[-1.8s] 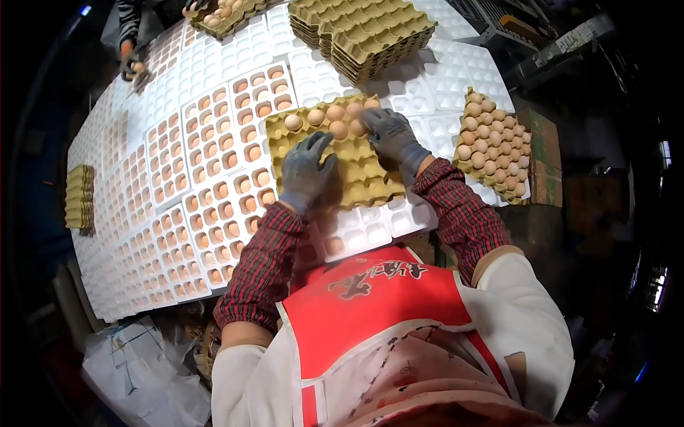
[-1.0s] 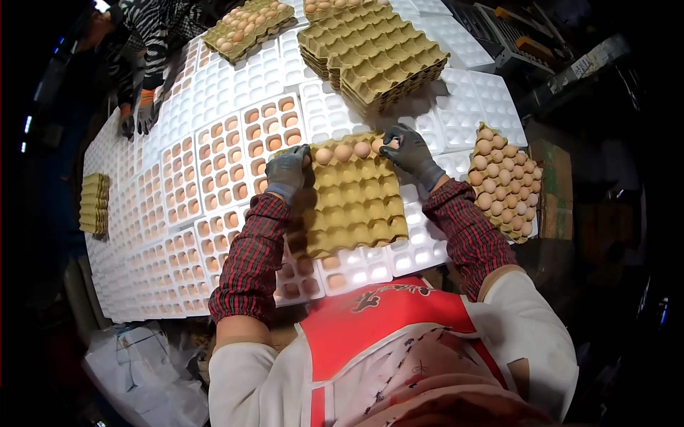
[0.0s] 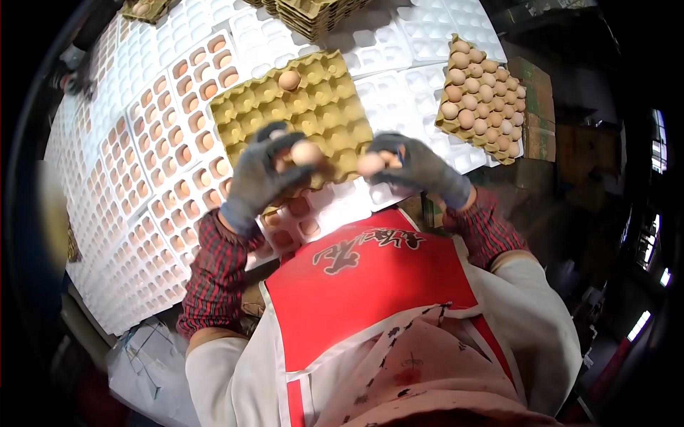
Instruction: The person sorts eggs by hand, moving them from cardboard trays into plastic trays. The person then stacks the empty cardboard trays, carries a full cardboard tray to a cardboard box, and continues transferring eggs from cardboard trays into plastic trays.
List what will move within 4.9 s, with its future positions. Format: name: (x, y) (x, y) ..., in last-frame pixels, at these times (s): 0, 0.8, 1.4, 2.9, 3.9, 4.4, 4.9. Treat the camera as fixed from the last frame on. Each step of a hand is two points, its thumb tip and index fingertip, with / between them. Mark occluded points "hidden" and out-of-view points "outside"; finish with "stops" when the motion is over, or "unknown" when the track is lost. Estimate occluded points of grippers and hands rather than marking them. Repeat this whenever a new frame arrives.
yellow cardboard egg tray: (293, 126) (293, 126) (293, 126) outside outside (127, 209) (125, 204)
stack of empty cardboard egg trays: (315, 13) (315, 13) (315, 13) (315, 13) outside (141, 201) (140, 196)
brown egg: (289, 80) (289, 80) (288, 73) (388, 87) stops
handful of brown eggs: (299, 155) (330, 214) hidden hidden hidden hidden hidden
handful of brown eggs: (376, 162) (404, 169) hidden (396, 163) stops
left hand: (305, 168)/(299, 138) (350, 218)/(351, 206) (373, 203)/(373, 196) outside (243, 44)/(246, 30) (194, 216)/(197, 197) (331, 193)/(333, 174)
right hand: (368, 177)/(367, 153) (397, 179)/(397, 163) (295, 95)/(275, 75) outside outside (350, 206)/(338, 164) (418, 228)/(419, 216)

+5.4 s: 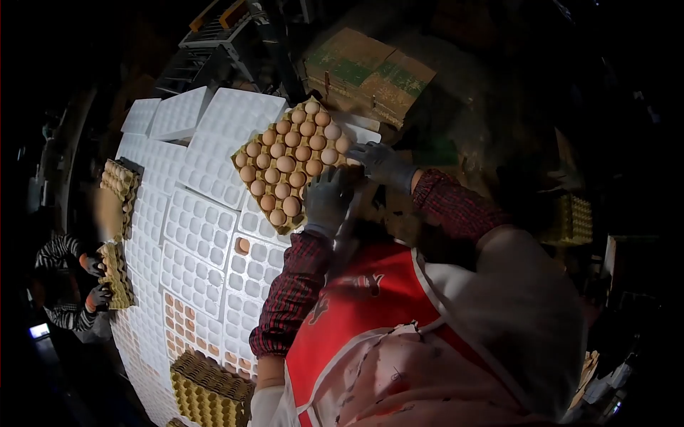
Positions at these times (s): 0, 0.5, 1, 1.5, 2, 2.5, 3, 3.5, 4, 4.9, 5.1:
handful of brown eggs: (324, 177) (316, 190) (279, 219) (269, 203) (264, 291) (269, 296) stops
handful of brown eggs: hidden (339, 144) (287, 174) (242, 173) (234, 230) (252, 250) (286, 285) (361, 364) (339, 344) (285, 348) hidden
left hand: (349, 191)/(343, 171) (315, 190)/(310, 181) (282, 225)/(269, 210) (290, 208)/(286, 201) (269, 295)/(257, 291) (273, 293)/(259, 288) (268, 322)/(257, 321) (393, 337)/(389, 337) (405, 325)/(402, 325) (362, 310)/(361, 307) (353, 315)/(351, 315)
right hand: (362, 171)/(348, 153) (348, 151)/(335, 140) (283, 186)/(272, 178) (242, 178)/(241, 175) (231, 237)/(232, 235) (249, 257)/(248, 252) (274, 275)/(267, 286) (358, 368)/(360, 367) (338, 347)/(346, 345) (279, 355)/(277, 350) (263, 346)/(261, 340)

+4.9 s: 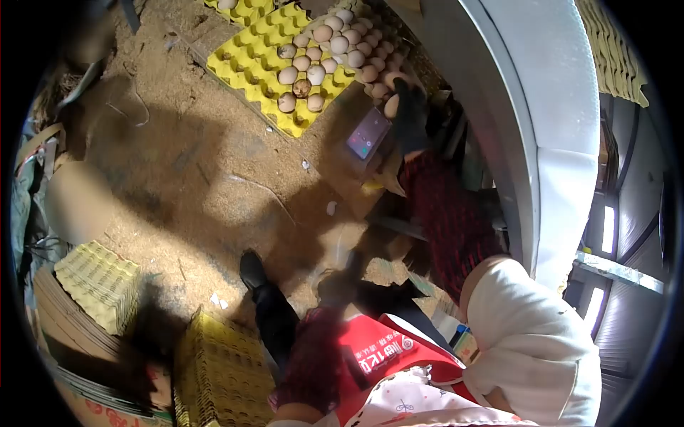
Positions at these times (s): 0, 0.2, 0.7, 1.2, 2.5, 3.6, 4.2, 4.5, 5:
handful of brown eggs: hidden hidden hidden hidden hidden (569, 283) (569, 264) (590, 242) (592, 249)
handful of brown eggs: hidden hidden hidden hidden hidden (567, 295) (573, 285) (582, 275) (570, 289)
left hand: (355, 276)/(348, 270) (353, 261)/(343, 251) (362, 257)/(351, 245) (371, 240)/(359, 232) (522, 349)/(515, 339) (567, 289)/(570, 282) (562, 283)/(566, 272) (587, 253)/(589, 234) (587, 262)/(591, 253)
right hand: (395, 83)/(390, 83) (399, 61)/(399, 64) (405, 45)/(414, 50) (395, 29)/(406, 30) (498, 349)/(494, 339) (568, 296)/(566, 289) (571, 285)/(570, 283) (580, 282)/(579, 270) (567, 295)/(570, 280)

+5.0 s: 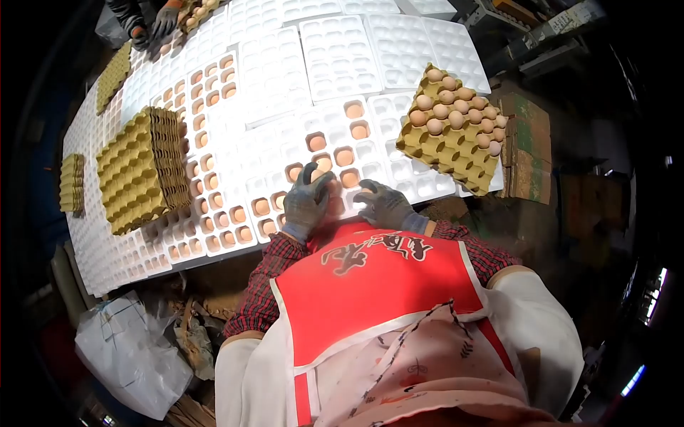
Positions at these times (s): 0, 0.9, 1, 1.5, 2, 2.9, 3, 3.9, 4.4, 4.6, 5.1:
handful of brown eggs: (369, 201) (387, 192) hidden hidden hidden hidden hidden hidden hidden hidden hidden
handful of brown eggs: (421, 110) (421, 110) (421, 110) (436, 103) (418, 86) (285, 173) (288, 173) hidden hidden hidden hidden
handful of brown eggs: (444, 123) (445, 124) (445, 124) (481, 113) (452, 94) (330, 132) (312, 136) hidden hidden hidden hidden
handful of brown eggs: hidden hidden hidden hidden hidden hidden hidden (495, 144) (514, 141) (502, 134) (497, 121)
left hand: (326, 188)/(330, 169) (398, 143)/(403, 127) (417, 135)/(426, 115) (443, 116)/(444, 108) (426, 108)/(425, 98) (287, 174)/(285, 154) (293, 183)/(292, 161) (341, 152)/(340, 134) (489, 153)/(495, 141) (493, 134)/(493, 124) (496, 104)/(496, 97)
right hand: (360, 215)/(356, 197) (441, 138)/(444, 121) (438, 133)/(441, 117) (472, 115)/(473, 104) (447, 101)/(453, 90) (328, 148)/(324, 133) (303, 142)/(305, 133) (484, 158)/(492, 144) (509, 141)/(512, 132) (499, 137)/(503, 125) (500, 123)/(499, 116)

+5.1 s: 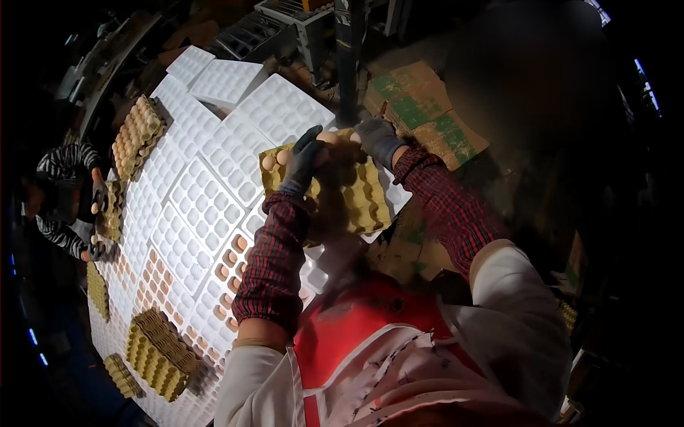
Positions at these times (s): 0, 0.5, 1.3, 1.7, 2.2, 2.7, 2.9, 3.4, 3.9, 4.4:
handful of brown eggs: (320, 155) (275, 234) (231, 330) (223, 337) hidden hidden hidden hidden hidden hidden
handful of brown eggs: (357, 138) (372, 162) (210, 325) (192, 331) hidden hidden hidden hidden hidden hidden
handful of brown eggs: hidden hidden hidden hidden (253, 186) (282, 166) (283, 160) (272, 152) (225, 238) (197, 307)
handful of brown eggs: hidden hidden hidden hidden (279, 186) (321, 158) (316, 147) (303, 139) (279, 169) (202, 294)
left hand: (323, 142)/(325, 130) (354, 144)/(350, 133) (230, 344)/(217, 338) (219, 348)/(208, 340) (206, 324)/(197, 317) (309, 182)/(306, 165) (307, 171)/(301, 155) (288, 159)/(289, 148) (270, 165)/(267, 160) (211, 303)/(200, 299)
right hand: (360, 139)/(357, 130) (386, 147)/(367, 146) (213, 326)/(206, 320) (196, 336)/(189, 328) (265, 253)/(261, 240) (327, 155)/(328, 140) (323, 149)/(321, 133) (302, 149)/(303, 140) (291, 152)/(279, 156) (220, 294)/(209, 280)

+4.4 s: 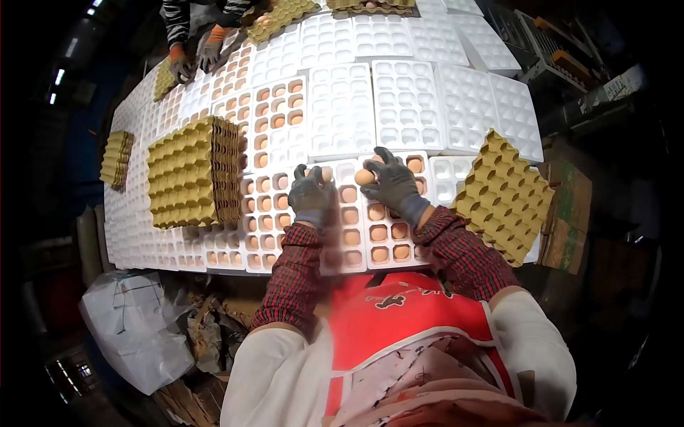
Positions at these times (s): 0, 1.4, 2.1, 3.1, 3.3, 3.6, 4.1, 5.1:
yellow cardboard egg tray: (502, 197) (507, 198) (172, 176) hidden hidden hidden hidden hidden
left hand: (335, 183)/(324, 169) (471, 185)/(460, 162) (173, 228)/(171, 225) (296, 173)/(296, 153) (372, 188)/(375, 165) (474, 240)/(481, 216) (514, 349)/(515, 348) (614, 336)/(617, 336)
right hand: (367, 187)/(369, 166) (539, 226)/(538, 224) (405, 157)/(408, 137) (436, 260)/(439, 249) (452, 296)/(453, 285) (474, 355)/(474, 346) (476, 402)/(473, 400) (575, 348)/(571, 349)

